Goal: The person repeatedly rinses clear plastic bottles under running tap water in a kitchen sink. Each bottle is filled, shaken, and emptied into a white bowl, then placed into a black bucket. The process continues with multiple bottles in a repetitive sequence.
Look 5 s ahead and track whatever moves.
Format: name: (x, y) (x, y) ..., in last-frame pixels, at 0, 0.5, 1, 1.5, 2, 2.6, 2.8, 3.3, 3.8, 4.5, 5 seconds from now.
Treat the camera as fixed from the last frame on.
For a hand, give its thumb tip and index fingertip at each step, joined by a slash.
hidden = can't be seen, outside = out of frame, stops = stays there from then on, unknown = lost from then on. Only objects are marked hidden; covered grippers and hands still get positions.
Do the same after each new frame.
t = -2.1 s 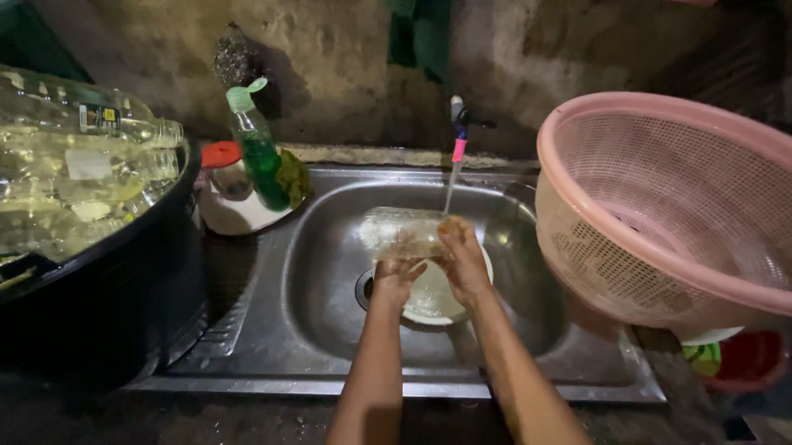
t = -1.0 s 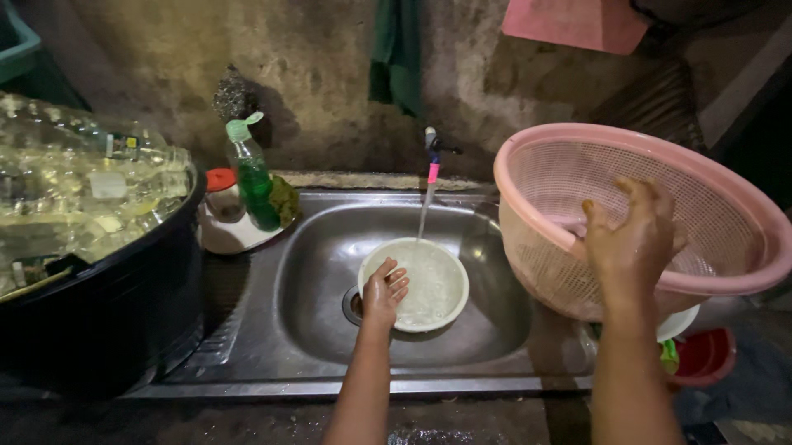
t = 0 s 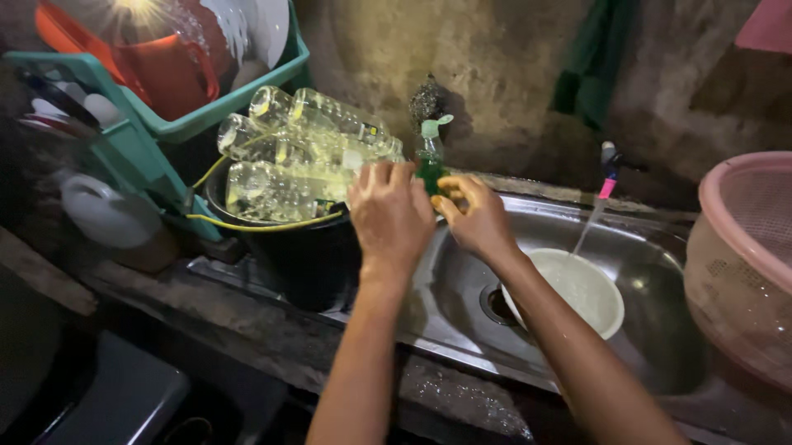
clear plastic bottle with white label patch: (334, 152) (348, 154) (408, 140) (562, 263) (559, 287) (560, 302) (568, 287) (571, 286) (570, 286) (573, 282) (572, 277)
left hand: (420, 182)/(410, 172) (359, 161)/(311, 122) (411, 161)/(377, 121) (574, 288)/(536, 251) (543, 267)/(525, 276) (557, 304)/(545, 282) (563, 304)/(544, 277) (564, 302)/(547, 276) (563, 300)/(547, 275) (578, 311)/(547, 273) (573, 295)/(545, 266)
right hand: (438, 202)/(442, 184) (400, 175)/(414, 153) (476, 144)/(489, 131) (599, 247)/(615, 245) (600, 282)/(584, 286) (554, 287)/(589, 278) (564, 291)/(569, 289) (564, 289)/(580, 283) (563, 288)/(578, 280) (565, 283)/(584, 278) (563, 280)/(588, 276)

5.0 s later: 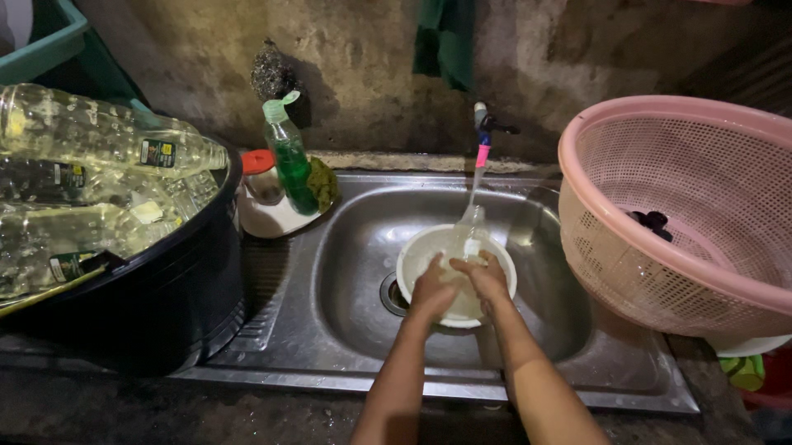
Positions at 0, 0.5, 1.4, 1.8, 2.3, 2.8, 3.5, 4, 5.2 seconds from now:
left hand: (463, 281)/(435, 252) (415, 249)/(409, 247) (416, 248)/(420, 248) (420, 248)/(423, 248) (448, 274)/(446, 269) (457, 296)/(439, 267) (457, 296)/(439, 268) (453, 296)/(439, 268) (404, 261)/(401, 258)
right hand: (453, 264)/(479, 252) (463, 246)/(464, 237) (497, 231)/(456, 241) (496, 231)/(449, 250) (451, 271)/(484, 247) (449, 280)/(481, 251) (448, 280)/(482, 250) (447, 279)/(484, 249) (471, 251)/(462, 241)

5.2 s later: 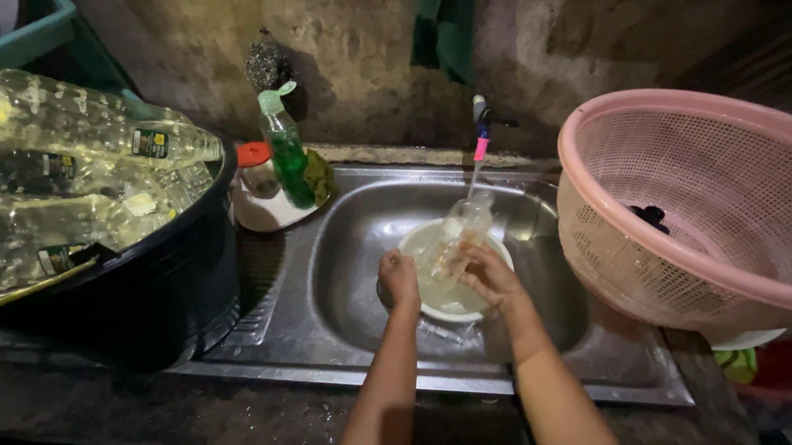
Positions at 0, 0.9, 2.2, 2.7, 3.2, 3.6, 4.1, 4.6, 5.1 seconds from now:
clear plastic bottle with white label patch: (455, 242) (464, 244) (616, 118) (722, 239) hidden hidden hidden hidden hidden
clear plastic bottle with black label: (41, 239) (41, 239) (41, 239) (41, 239) (41, 239) (41, 239) (82, 230) (306, 104) (448, 248)
left hand: (402, 256)/(400, 254) (413, 249)/(419, 250) (552, 172)/(559, 147) (630, 227)/(624, 194) (445, 225)/(445, 215) (264, 230)/(259, 214) (237, 245)/(241, 234) (240, 234)/(262, 219) (438, 263)/(392, 232)
right hand: (471, 246)/(461, 236) (490, 228)/(456, 229) (588, 187)/(648, 122) (700, 189)/(752, 170) (464, 235)/(471, 219) (241, 224)/(246, 203) (171, 226)/(148, 199) (391, 145)/(380, 143) (505, 231)/(498, 238)

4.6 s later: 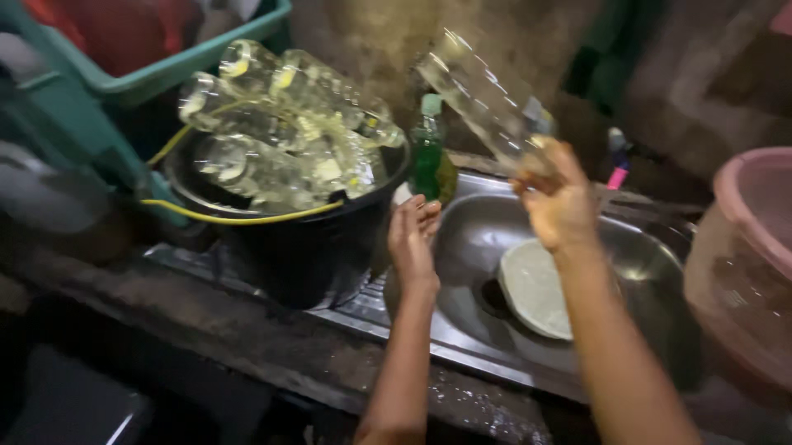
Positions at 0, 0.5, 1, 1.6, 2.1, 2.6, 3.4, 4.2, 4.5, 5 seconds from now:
clear plastic bottle with black label: (489, 105) (566, 260) (511, 247) (551, 269) (565, 283) (563, 281) (566, 280) (568, 277) (573, 271) (590, 258)
left hand: (410, 204)/(421, 196) (559, 271)/(514, 234) (514, 254)/(469, 243) (558, 293)/(529, 268) (566, 315)/(551, 282) (552, 314)/(548, 276) (553, 311)/(552, 274) (553, 314)/(550, 277) (551, 289)/(546, 264) (518, 248)/(509, 243)
right hand: (561, 152)/(548, 149) (629, 256)/(617, 262) (599, 275)/(591, 283) (563, 262)/(588, 267) (565, 283)/(586, 274) (563, 282)/(585, 270) (563, 280)/(587, 267) (561, 277)/(592, 265) (566, 269)/(597, 261) (587, 255)/(587, 246)

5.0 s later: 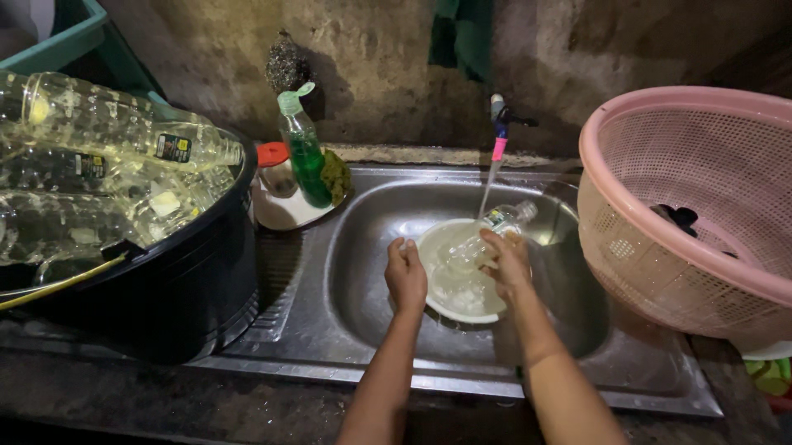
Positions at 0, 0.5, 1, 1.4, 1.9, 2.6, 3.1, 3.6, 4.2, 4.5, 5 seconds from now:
clear plastic bottle with black label: (488, 237) (472, 254) (485, 241) (483, 246) (494, 243) (481, 259) (469, 280) (470, 276) (471, 268) stops
left hand: (410, 243)/(404, 239) (461, 270)/(463, 258) (399, 237)/(409, 245) (403, 235)/(412, 243) (406, 235)/(415, 247) (459, 275)/(443, 255) (460, 300)/(446, 269) (467, 304)/(442, 271) stops
right hand: (480, 237)/(484, 225) (492, 231)/(486, 224) (506, 229)/(496, 223) (496, 227)/(483, 226) (511, 226)/(473, 232) (478, 235)/(521, 227) (471, 256)/(508, 262) (457, 257)/(492, 241) (456, 255)/(492, 232) stops

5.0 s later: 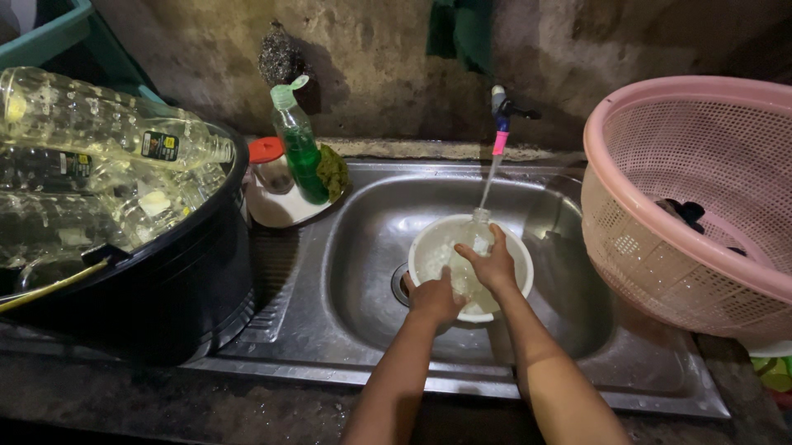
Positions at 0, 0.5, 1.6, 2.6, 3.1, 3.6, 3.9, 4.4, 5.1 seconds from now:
clear plastic bottle with black label: (471, 261) (471, 260) (469, 242) (456, 247) (457, 255) (528, 211) outside outside hidden
left hand: (465, 300)/(443, 265) (465, 299)/(444, 266) (397, 243)/(396, 238) (427, 238)/(436, 245) (426, 240)/(438, 236) (505, 222)/(505, 180) (783, 173)/(769, 112) outside (724, 210)/(713, 174)
right hand: (455, 250)/(493, 225) (457, 249)/(493, 225) (490, 227)/(486, 221) (487, 219)/(452, 237) (483, 223)/(458, 234) (555, 177)/(548, 164) outside outside (787, 181)/outside

